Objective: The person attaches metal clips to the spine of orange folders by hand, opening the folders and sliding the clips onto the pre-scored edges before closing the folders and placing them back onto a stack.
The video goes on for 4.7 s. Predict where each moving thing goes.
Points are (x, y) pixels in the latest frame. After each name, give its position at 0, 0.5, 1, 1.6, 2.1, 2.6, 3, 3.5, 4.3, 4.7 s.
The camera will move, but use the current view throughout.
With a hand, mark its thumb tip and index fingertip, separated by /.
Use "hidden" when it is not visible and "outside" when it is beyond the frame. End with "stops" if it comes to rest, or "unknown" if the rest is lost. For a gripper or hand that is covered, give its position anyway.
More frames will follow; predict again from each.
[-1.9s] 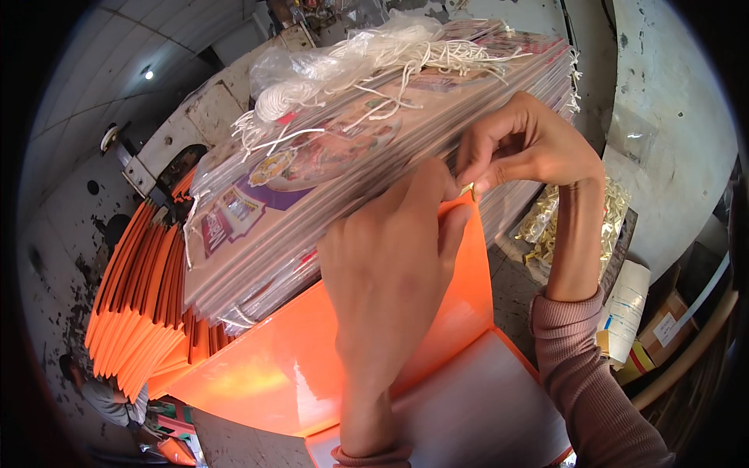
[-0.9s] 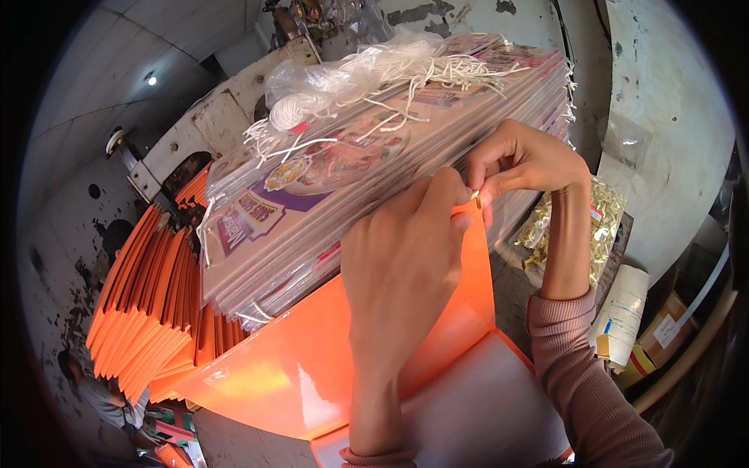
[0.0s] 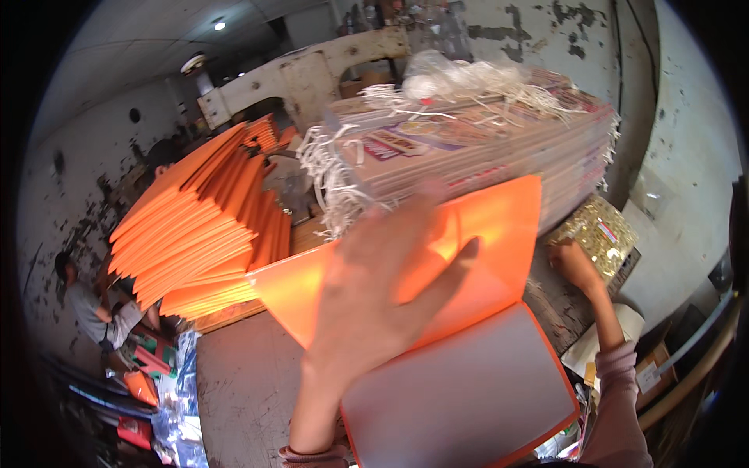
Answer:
orange folder with clear sleeves: (445, 328) (372, 358) (331, 352) (345, 338) (348, 339) (347, 337) (351, 336) (347, 338) (352, 330) (358, 335)
gold metal corner clip: hidden (496, 335) (263, 289) (261, 273) (261, 276) (265, 275) (261, 282) (264, 286) (261, 285) (259, 280)
left hand: (439, 262)/(447, 216) (330, 314)/(330, 302) (260, 300)/(251, 283) (254, 285)/(248, 267) (252, 284)/(252, 268) (256, 288)/(254, 276) (257, 291)/(257, 273) (260, 296)/(261, 283) (242, 290)/(249, 300) (238, 293)/(247, 290)
right hand: (557, 261)/(553, 260) (504, 330)/(499, 321) (337, 284)/(326, 259) (338, 263)/(328, 244) (337, 265)/(333, 251) (331, 269)/(334, 256) (332, 269)/(334, 255) (332, 271)/(333, 257) (313, 279)/(323, 263) (314, 274)/(326, 262)

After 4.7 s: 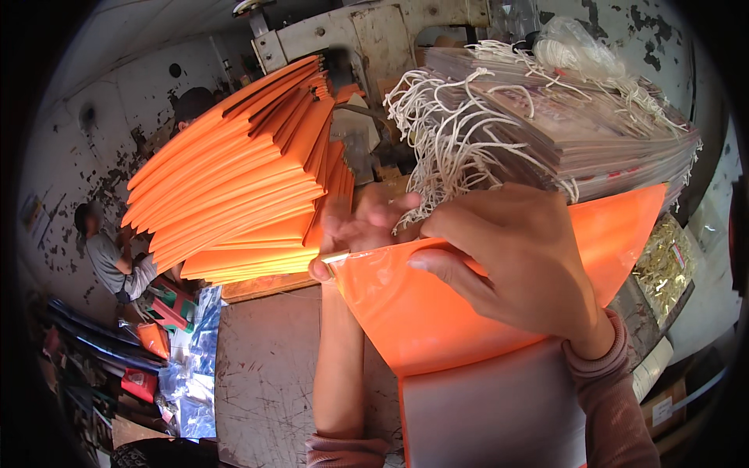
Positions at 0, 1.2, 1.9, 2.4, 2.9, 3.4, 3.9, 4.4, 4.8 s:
orange folder with clear sleeves: (486, 353) (495, 355) (499, 375) (502, 389) (525, 397) (523, 369) (504, 388) (486, 370) (494, 381)
gold metal corner clip: (335, 259) (340, 270) (336, 266) (345, 285) (334, 261) (332, 239) (348, 249) (350, 248) (346, 266)
left hand: (301, 275)/(313, 271) (303, 297)/(317, 283) (326, 273)/(319, 260) (339, 290)/(327, 279) (280, 256)/(319, 200) (316, 245)/(318, 225) (327, 250)/(333, 240) (335, 256)/(333, 247) (336, 287)/(330, 268)
right hand: (429, 260)/(451, 245) (416, 272)/(436, 245) (366, 270)/(394, 262) (361, 287)/(388, 284) (455, 334)/(454, 283) (573, 417)/(571, 404) (404, 290)/(407, 254) (382, 263)/(393, 249) (377, 270)/(379, 258)

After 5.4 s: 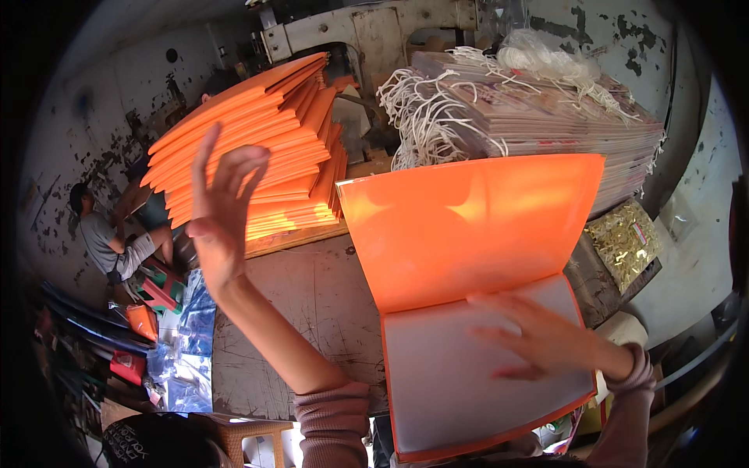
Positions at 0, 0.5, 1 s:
orange folder with clear sleeves: (474, 295) (484, 298) (488, 245)
left hand: (183, 239)/(220, 131) (124, 382)/(163, 293) (238, 230)/(235, 187)
right hand: (496, 375)/(471, 331) (541, 416)/(520, 393) (565, 207)/(606, 160)

